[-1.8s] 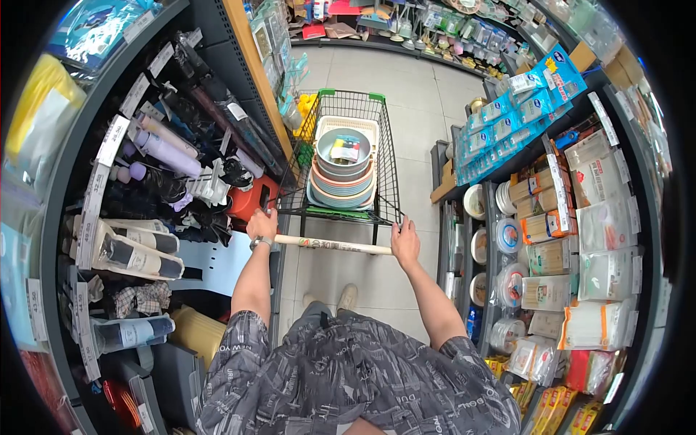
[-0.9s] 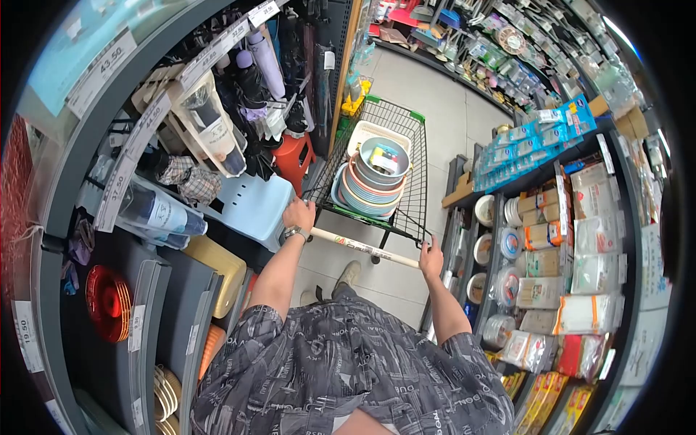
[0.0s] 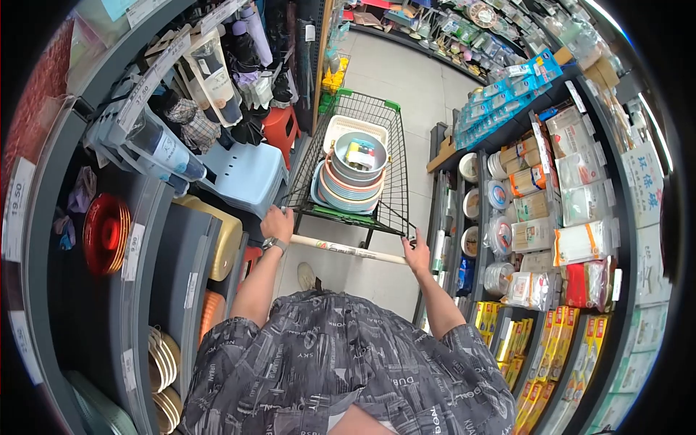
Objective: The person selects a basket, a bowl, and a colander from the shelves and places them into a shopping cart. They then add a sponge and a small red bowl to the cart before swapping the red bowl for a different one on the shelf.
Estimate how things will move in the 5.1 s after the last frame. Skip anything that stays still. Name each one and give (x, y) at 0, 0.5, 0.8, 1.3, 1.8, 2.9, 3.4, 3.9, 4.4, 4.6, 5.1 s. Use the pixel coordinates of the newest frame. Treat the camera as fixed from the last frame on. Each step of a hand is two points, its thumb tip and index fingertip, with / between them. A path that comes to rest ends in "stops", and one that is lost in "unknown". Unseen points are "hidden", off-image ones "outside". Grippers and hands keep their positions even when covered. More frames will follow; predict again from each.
black wire shopping cart with green trim: (353, 176) (351, 196) (346, 207) (345, 218) (340, 230) (334, 238) stops
stack of red gold-rimmed bowls: (107, 233) (107, 233) (107, 233) (107, 233) (107, 233) (107, 233) (109, 228) (98, 221) (315, 251) (336, 238) (337, 227)
left hand: (288, 208)/(278, 213) (283, 238)/(271, 245) (276, 254)/(269, 262) (272, 279)/(263, 282) (270, 300)/(259, 295) (208, 323)/(180, 313) (100, 272)/(108, 283) (98, 294)/(75, 281) (293, 263)/(291, 248) (317, 244)/(317, 235) (326, 232)/(320, 229)
right hand: (404, 239)/(418, 229) (401, 270)/(414, 254) (404, 285)/(414, 270) (399, 305)/(411, 289) (393, 321)/(407, 305) (276, 241)/(277, 234) (115, 206)/(124, 192) (116, 206)/(111, 189) (340, 265)/(345, 258) (359, 253)/(363, 248) (356, 235)/(360, 239)

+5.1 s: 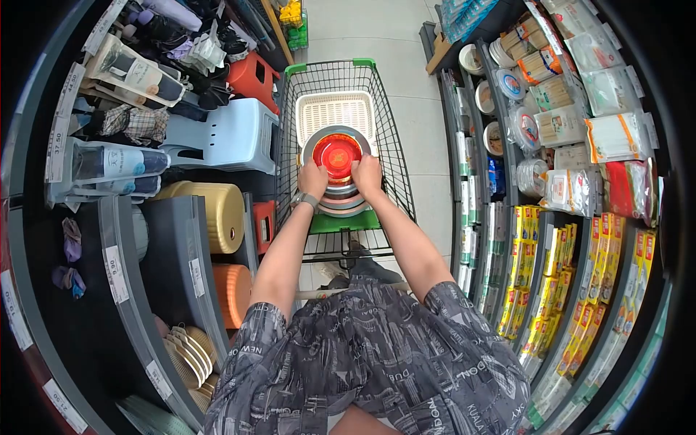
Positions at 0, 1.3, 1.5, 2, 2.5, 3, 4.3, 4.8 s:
black wire shopping cart with green trim: (339, 163) (337, 172) (335, 175) (330, 180) (330, 200) (337, 226) (344, 259) (337, 288)
stack of red gold-rimmed bowls: (337, 156) (348, 134) stops
left hand: (321, 166)/(314, 164) (275, 272)/(265, 268) (274, 269)/(267, 270) (269, 271)/(265, 272) (269, 287)/(261, 286) (276, 308)/(268, 308) (315, 355)/(295, 338) (305, 362)/(294, 351)
right hand: (355, 159)/(361, 162) (415, 250)/(430, 242) (413, 244)/(426, 244) (416, 256)/(429, 253) (413, 275)/(422, 276) (416, 294)/(421, 296) (421, 333)/(428, 331) (410, 345)/(421, 341)

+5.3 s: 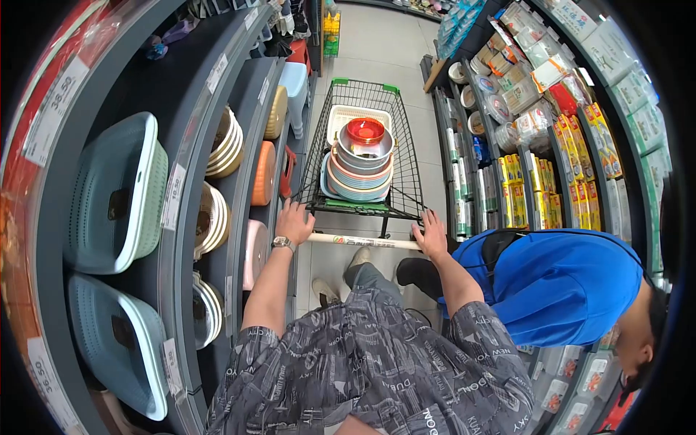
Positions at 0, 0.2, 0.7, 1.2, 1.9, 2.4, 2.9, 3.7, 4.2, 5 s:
black wire shopping cart with green trim: (360, 159) (362, 152) (369, 129) (376, 107) (368, 79) (361, 60) (360, 46) (373, 32) (378, 28) (377, 23)
left hand: (311, 216)/(303, 207) (313, 209)/(304, 198) (332, 208)/(316, 176) (334, 181)/(320, 154) (330, 135)/(320, 118) (327, 106)/(319, 94) (330, 84)/(322, 76) (344, 63)/(335, 57) (347, 58)/(340, 52) (350, 49)/(342, 44)
right hand: (413, 226)/(424, 212) (410, 223)/(419, 207) (408, 221)/(416, 185) (410, 192)/(414, 159) (404, 152)/(407, 124) (398, 123)/(401, 100) (395, 102)/(399, 81) (404, 78)/(405, 63) (407, 69)/(408, 56) (406, 62)/(406, 49)

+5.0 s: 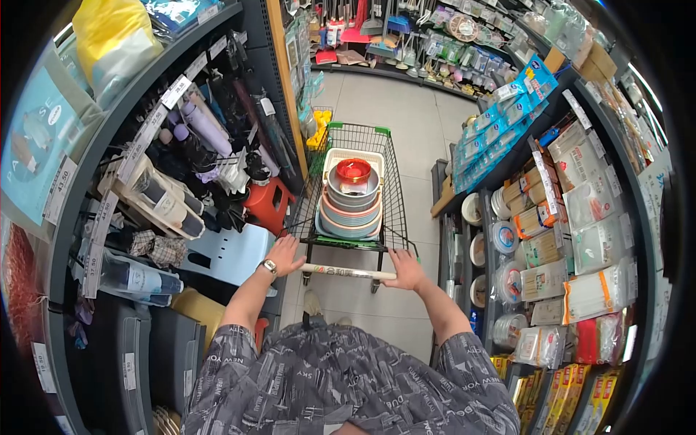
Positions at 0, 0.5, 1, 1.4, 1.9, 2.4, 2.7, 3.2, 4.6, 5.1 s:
black wire shopping cart with green trim: (351, 196) (346, 200) (346, 203) (348, 208) (350, 206) (349, 202) (348, 204) (351, 206) (332, 231) (322, 253)
left hand: (304, 259)/(296, 239) (306, 268)/(311, 247) (304, 271)/(320, 261) (302, 271)/(319, 263) (329, 270)/(322, 262) (341, 263)/(333, 258) (335, 270)/(327, 266) (317, 265)/(308, 255) (287, 301)/(277, 290) (285, 334)/(270, 330)
right hand: (382, 284)/(391, 248) (383, 283)/(391, 248) (384, 281)/(391, 245) (384, 282)/(391, 247) (383, 281)/(391, 247) (383, 283)/(391, 248) (380, 285)/(389, 251) (380, 287)/(389, 253) (370, 319)/(378, 282) (368, 346)/(375, 309)

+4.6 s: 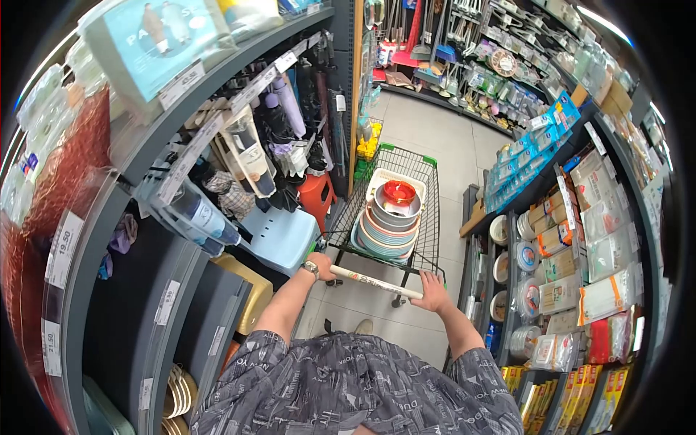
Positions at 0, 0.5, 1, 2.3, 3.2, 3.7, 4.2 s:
black wire shopping cart with green trim: (387, 217) (378, 234) (370, 246) (379, 267) (368, 295) (352, 325) (342, 351)
left hand: (333, 278)/(324, 267) (328, 308)/(312, 303) (320, 324)/(307, 318) (306, 332)/(304, 326) (299, 354)/(296, 349) (297, 385)/(291, 375) (297, 417)/(283, 406)
right hand: (411, 302)/(422, 269) (405, 328)/(417, 293) (398, 346)/(411, 312) (395, 360)/(409, 330) (387, 383)/(401, 354) (380, 409)/(392, 381) (372, 432)/(384, 406)

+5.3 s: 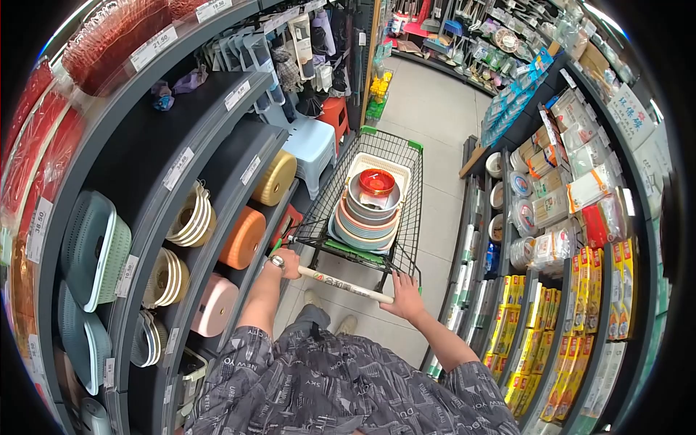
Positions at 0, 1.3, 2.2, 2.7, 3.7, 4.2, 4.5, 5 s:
black wire shopping cart with green trim: (368, 209) (367, 166) stops
red gold-rimmed bowl: hidden hidden hidden (380, 130) (373, 118) (292, 69) (229, 67) (223, 88)
left hand: (298, 274)/(289, 267) (302, 214)/(299, 210) (319, 174)/(314, 181) (361, 129)/(357, 132) (362, 126)/(353, 120) (286, 85)/(265, 71) (220, 75)/(207, 77) (211, 100)/(203, 106)
right hand: (382, 305)/(396, 272) (381, 246)/(393, 213) (393, 200)/(399, 199) (396, 136)/(398, 141) (392, 120)/(394, 121) (318, 61)/(319, 61) (251, 56)/(253, 55) (241, 74)/(242, 73)

